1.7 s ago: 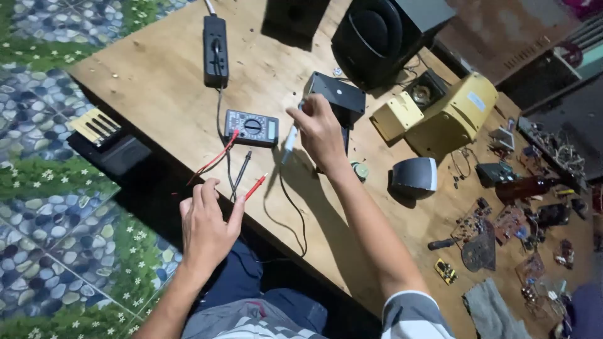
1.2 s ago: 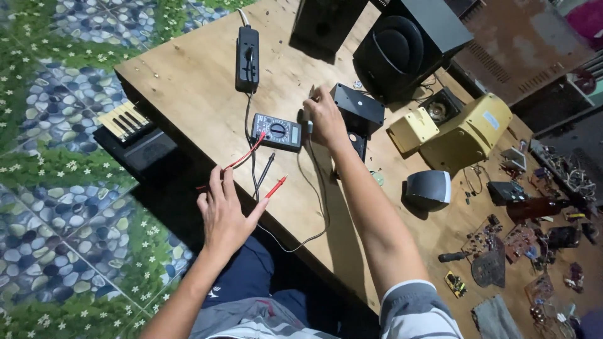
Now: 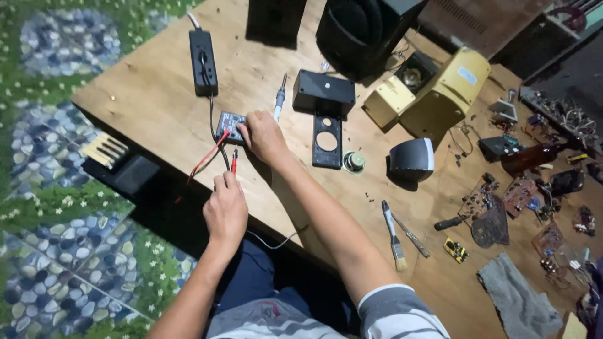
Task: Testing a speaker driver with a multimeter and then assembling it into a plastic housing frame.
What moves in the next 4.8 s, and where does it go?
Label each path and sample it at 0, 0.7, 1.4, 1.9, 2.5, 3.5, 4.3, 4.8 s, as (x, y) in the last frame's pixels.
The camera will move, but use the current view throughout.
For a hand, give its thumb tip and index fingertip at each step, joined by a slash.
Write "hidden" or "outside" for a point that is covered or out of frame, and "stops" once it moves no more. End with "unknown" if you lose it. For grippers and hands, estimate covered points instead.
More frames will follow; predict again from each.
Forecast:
red multimeter probe: (234, 164) (271, 175) (363, 184) (349, 185) (352, 182) (353, 185) (336, 185) (345, 176)
black multimeter probe: (227, 162) (274, 184) (365, 188) (366, 181) (371, 185) (365, 195) (360, 198) (373, 186)
small round speaker driver: (354, 162) (358, 164) (361, 167) (359, 166) (362, 174) stops
left hand: (238, 184)/(227, 177) (271, 188)/(265, 192) (361, 198)/(349, 201) (349, 195)/(338, 198) (349, 192)/(351, 181) (356, 196)/(352, 204) (335, 163)/(333, 169) (354, 165)/(347, 176)
right hand: (238, 126)/(249, 127) (350, 172)/(358, 153) (352, 183)/(358, 172) (353, 178)/(366, 171) (350, 173)/(372, 175) (354, 182)/(361, 181) (344, 191)/(348, 190) (362, 177)/(374, 172)

